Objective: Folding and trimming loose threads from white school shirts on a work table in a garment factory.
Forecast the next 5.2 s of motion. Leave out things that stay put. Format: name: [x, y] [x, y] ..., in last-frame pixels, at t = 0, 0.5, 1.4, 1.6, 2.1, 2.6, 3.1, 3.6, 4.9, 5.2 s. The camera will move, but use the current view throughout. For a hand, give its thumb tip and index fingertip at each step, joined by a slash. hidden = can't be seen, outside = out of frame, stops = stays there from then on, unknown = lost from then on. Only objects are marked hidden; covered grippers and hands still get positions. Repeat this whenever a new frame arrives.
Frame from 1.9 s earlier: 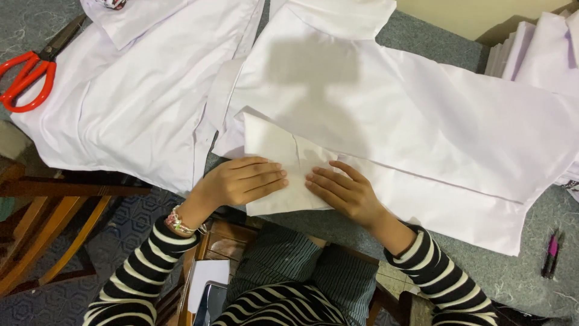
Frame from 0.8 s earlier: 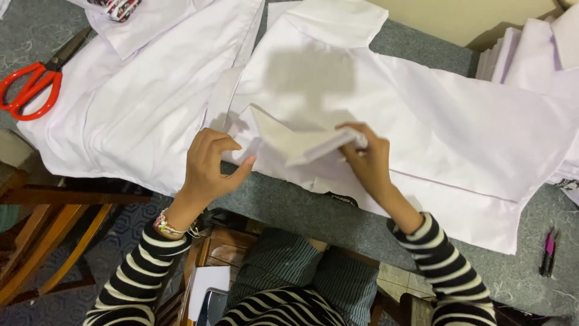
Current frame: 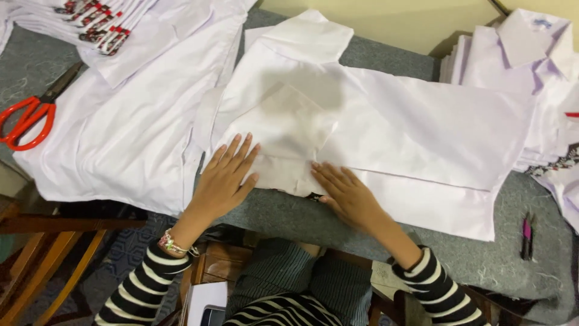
white short-sleeved school shirt: [355, 140] [358, 140] [358, 132] [361, 130] [361, 130] [357, 132] [361, 131] [365, 131] [363, 152] [364, 154]
left hand: [257, 175]/[260, 146] [262, 175]/[266, 147] [320, 190]/[332, 171] [334, 194]/[351, 176] [348, 189]/[355, 166] [348, 190]/[355, 166] [348, 191]/[356, 167] [270, 167]/[278, 151] [209, 175]/[192, 163] [275, 172]/[275, 152]
right hand: [316, 201]/[312, 172] [371, 191]/[371, 165] [401, 179]/[415, 175] [387, 195]/[389, 187] [350, 215]/[353, 186] [432, 214]/[437, 191] [491, 220]/[510, 211] [484, 220]/[496, 221] [483, 229]/[509, 235] [366, 194]/[356, 180]

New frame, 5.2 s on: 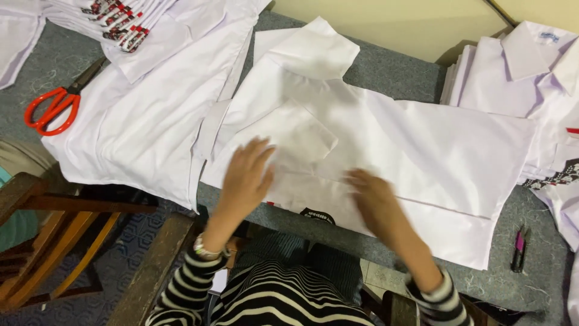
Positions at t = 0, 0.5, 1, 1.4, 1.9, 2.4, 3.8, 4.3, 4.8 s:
left hand: [271, 167]/[273, 148] [285, 175]/[279, 152] [282, 172]/[280, 144] [283, 172]/[281, 144] [283, 173]/[282, 146] [283, 172]/[282, 146] [233, 139]/[236, 133] [246, 167]/[252, 151] [235, 156]/[238, 144]
right hand: [355, 194]/[348, 181] [261, 167]/[250, 143] [294, 121]/[287, 105] [327, 95]/[322, 90] [278, 112]/[276, 107] [286, 92]/[286, 90] [277, 192]/[277, 191] [312, 184]/[298, 173] [304, 188]/[289, 179]

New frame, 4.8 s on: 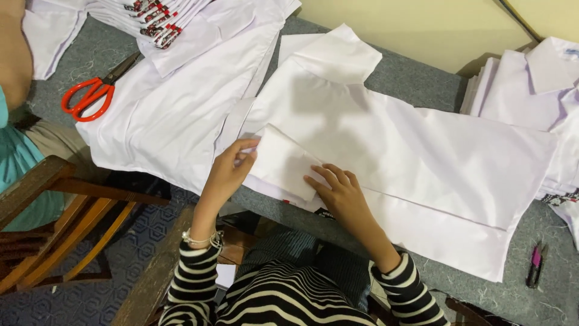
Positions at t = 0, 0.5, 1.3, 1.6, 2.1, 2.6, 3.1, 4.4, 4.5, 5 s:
left hand: [258, 153]/[261, 142] [268, 136]/[273, 123] [257, 166]/[253, 146] [255, 166]/[254, 150] [265, 147]/[259, 135] [269, 128]/[269, 120] [254, 162]/[252, 156] [294, 167]/[294, 142] stops
right hand: [320, 190]/[307, 179] [321, 192]/[306, 182] [320, 191]/[327, 185] [307, 197]/[315, 188] [309, 191]/[309, 185] [309, 192]/[309, 186] [309, 192]/[309, 185] [295, 183]/[297, 164] [292, 184]/[298, 163] [294, 193]/[300, 168]

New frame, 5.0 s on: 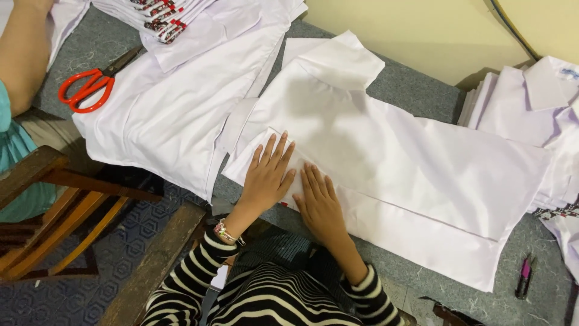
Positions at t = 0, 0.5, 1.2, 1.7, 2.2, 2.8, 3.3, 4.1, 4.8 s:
white short-sleeved school shirt: [374, 164] [368, 167] [366, 164] [371, 165] [370, 168] [371, 170] [370, 170] [362, 181] [355, 183]
left hand: [295, 170]/[295, 143] [294, 171]/[294, 144] [295, 171]/[295, 144] [242, 162]/[245, 142] [234, 163]/[229, 171] [231, 159]/[227, 161] [228, 158]/[224, 161] [236, 137]/[225, 128] [298, 59]/[285, 67]
right hand: [293, 195]/[301, 169] [360, 214]/[366, 188] [468, 223]/[489, 202] [504, 253]/[521, 244] [488, 250]/[498, 263] [494, 264]/[503, 274] [488, 257]/[503, 258] [524, 248]/[519, 248] [555, 175]/[532, 195]

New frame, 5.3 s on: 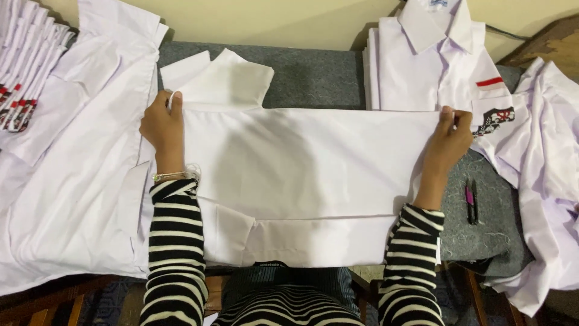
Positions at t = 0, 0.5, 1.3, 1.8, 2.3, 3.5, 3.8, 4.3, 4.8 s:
white short-sleeved school shirt: [303, 184] [299, 183] [298, 182] [299, 181] [296, 186] [294, 201] [293, 200] [285, 201] [274, 201]
left hand: [177, 94]/[174, 100] [175, 91]/[173, 101] [175, 87]/[172, 97] [175, 84]/[168, 86] [167, 91]/[166, 97] [161, 162]/[160, 161] [164, 169]/[158, 160] [345, 168]/[345, 160] [401, 157]/[389, 155]
right hand: [449, 107]/[447, 119] [446, 109]/[448, 117] [446, 110]/[447, 118] [452, 110]/[457, 121] [461, 121]/[458, 139] [426, 183]/[434, 172] [438, 169]/[439, 161] [427, 151]/[416, 157] [420, 152]/[419, 158]

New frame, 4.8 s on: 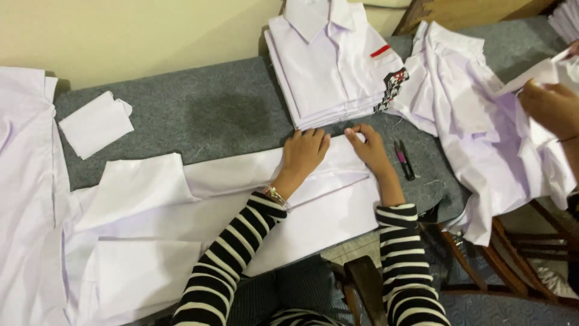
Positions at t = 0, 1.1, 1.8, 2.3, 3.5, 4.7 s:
white short-sleeved school shirt: [226, 219] [246, 211] [245, 208] [241, 212] stops
left hand: [330, 138]/[320, 140] [295, 135]/[286, 136] [151, 164]/[139, 158] [136, 174]/[121, 169] [159, 254]/[158, 262] [146, 250]/[146, 243]
right hand: [347, 129]/[349, 135] [357, 121]/[359, 126] [355, 124]/[356, 131] stops

